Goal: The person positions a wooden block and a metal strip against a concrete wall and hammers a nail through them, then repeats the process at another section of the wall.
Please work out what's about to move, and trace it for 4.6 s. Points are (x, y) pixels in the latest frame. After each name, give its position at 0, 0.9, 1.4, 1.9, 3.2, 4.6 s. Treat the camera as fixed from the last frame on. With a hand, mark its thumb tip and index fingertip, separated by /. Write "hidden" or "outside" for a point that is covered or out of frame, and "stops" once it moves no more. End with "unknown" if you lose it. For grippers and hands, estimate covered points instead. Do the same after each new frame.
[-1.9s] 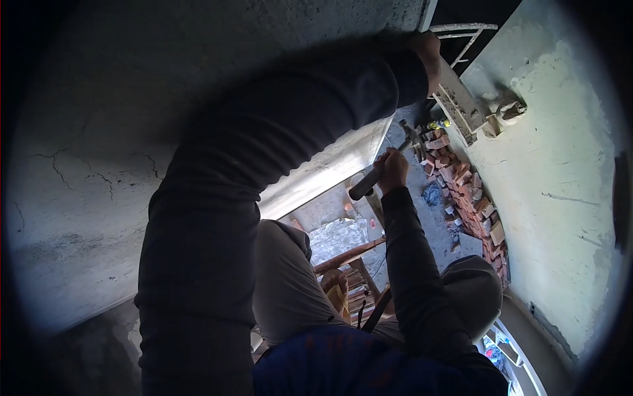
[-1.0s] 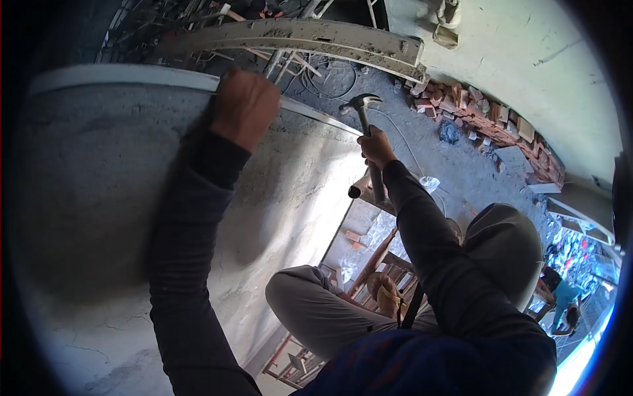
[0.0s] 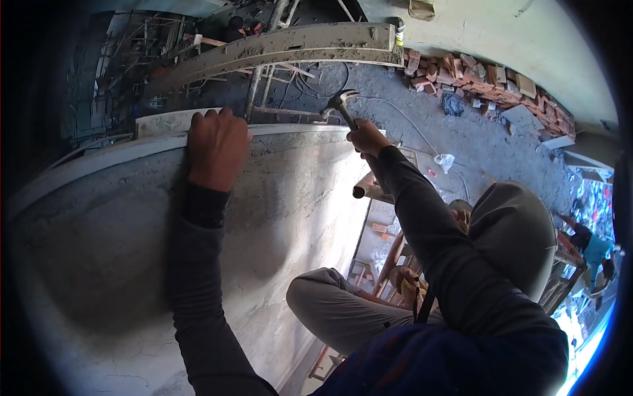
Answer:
claw hammer: (350, 121) (370, 145) (363, 155) (341, 158) (337, 100) (335, 81)
long white metal strip: (218, 135) (244, 131) (248, 129) (246, 130) (248, 131) (241, 132)
left hand: (247, 137)/(233, 131) (271, 128)/(258, 130) stops
right hand: (348, 136)/(351, 134) (361, 141)/(361, 142) (354, 152)/(355, 153) (334, 154)/(335, 154) (353, 113)/(342, 102) (350, 103)/(342, 90)

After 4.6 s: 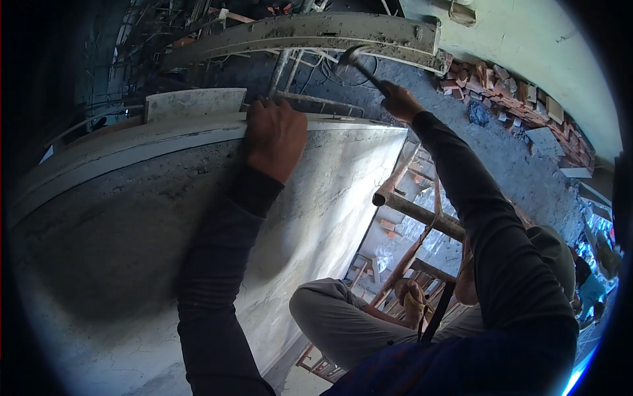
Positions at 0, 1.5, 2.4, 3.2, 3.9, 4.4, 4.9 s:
claw hammer: (371, 78) (547, 18) hidden hidden (595, 134) (556, 120) (556, 110)
long white metal strip: (262, 126) (247, 110) (182, 43) (141, 65) hidden hidden hidden
left hand: (295, 130)/(284, 128) (291, 117)/(289, 122) (316, 94)/(302, 101) (258, 79)/(239, 76) unknown
right hand: (384, 105)/(377, 88) (520, 27)/outside unknown

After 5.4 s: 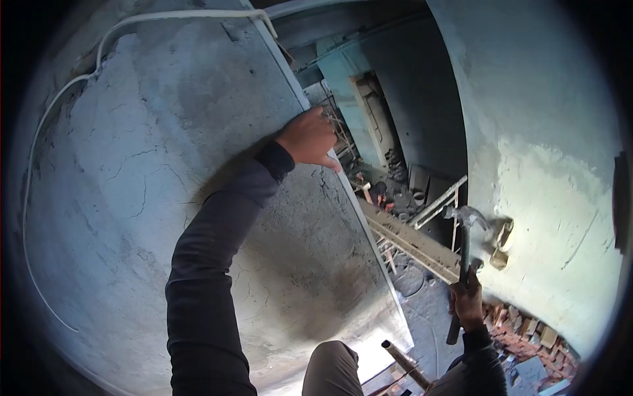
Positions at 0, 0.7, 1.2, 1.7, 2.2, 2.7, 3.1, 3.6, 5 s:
claw hammer: (464, 265) (429, 280) (394, 234) (390, 222) (390, 219) (389, 216) (389, 210) (370, 104) (335, 81)
long white metal strip: (342, 178) (334, 152) (332, 145) (325, 142) (319, 85) (310, 77) (307, 74) (306, 71) (304, 71)
left hand: (335, 170)/(319, 144) (331, 159)/(324, 143) (333, 151)/(322, 143) (327, 146)/(323, 140) (323, 100)/(331, 80) (283, 78)/(286, 53) (274, 81)/(286, 53) (280, 74)/(288, 54) (283, 74)/(288, 56)
right hand: (455, 286)/(459, 266) (420, 299)/(423, 283) (386, 250)/(395, 237) (385, 236)/(391, 223) (387, 234)/(389, 220) (389, 231)/(389, 219) (390, 224)/(392, 216) (372, 106)/(373, 115) (352, 90)/(350, 85)

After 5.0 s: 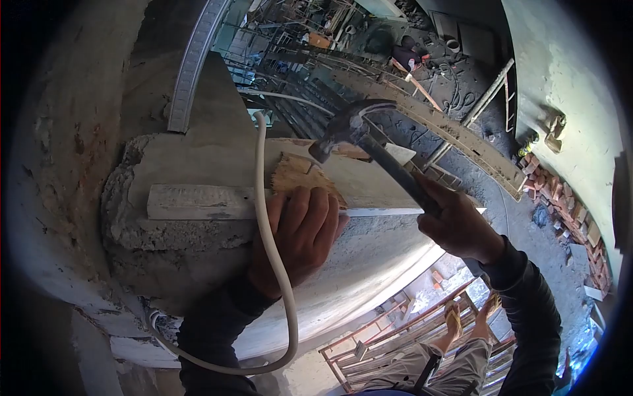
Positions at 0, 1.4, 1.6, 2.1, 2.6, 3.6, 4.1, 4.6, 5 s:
claw hammer: (396, 170) (402, 151) (399, 157) (411, 132) (452, 128) (407, 168) (460, 200) (481, 330) (475, 333)
long white metal strip: (361, 211) (359, 211) (360, 210) (361, 210) (361, 211) (363, 211) (368, 210) (373, 202) (374, 199)
right hand: (427, 215)/(416, 170) (436, 193)/(418, 151) (439, 188)/(419, 147) (445, 181)/(432, 139) (444, 181)/(440, 140) (429, 213)/(422, 172) (458, 248)/(461, 213) (471, 347)/(474, 341) (463, 350)/(466, 345)

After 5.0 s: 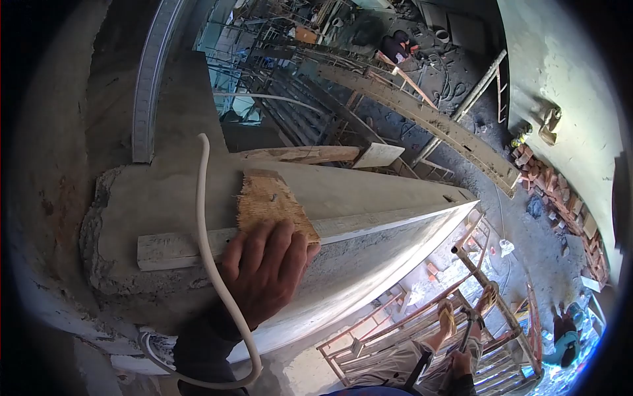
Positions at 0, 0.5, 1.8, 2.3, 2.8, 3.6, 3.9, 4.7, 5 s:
long white metal strip: (342, 229) (339, 225) (336, 226) (337, 227) (340, 228) (381, 237) stops

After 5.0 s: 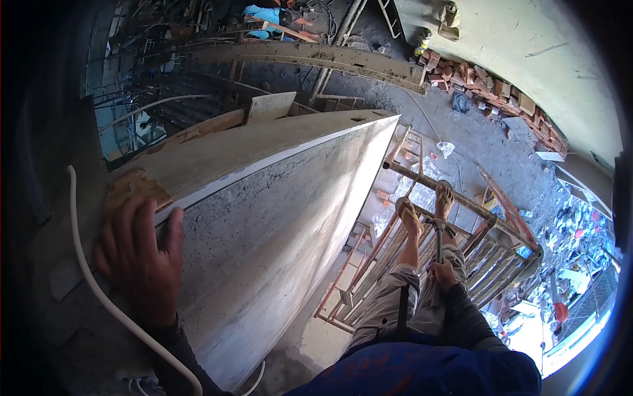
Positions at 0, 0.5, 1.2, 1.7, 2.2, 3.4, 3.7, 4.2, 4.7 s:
claw hammer: (439, 247) (440, 246) (437, 248) (438, 248) (439, 249) (438, 247) (438, 246) (437, 244) (425, 217)
long white metal strip: (242, 173) (201, 194) (185, 206) (192, 202) (202, 199) (201, 200) (199, 199) (195, 198) (191, 198)
left hand: (174, 217)/(148, 202) (164, 223)/(145, 211) (160, 224)/(145, 216) (161, 223)/(135, 214) (156, 227)/(133, 217) (148, 230)/(117, 231) (147, 230)/(121, 232) (143, 229)/(120, 228) (133, 232)/(123, 224)
right hand: (430, 265)/(432, 264) (431, 263)/(432, 262) (430, 264)/(431, 265) (431, 266)/(432, 264) (431, 267)/(433, 265) (430, 266)/(431, 263) (430, 266)/(432, 262) (429, 263)/(431, 258) (421, 244)/(422, 230)

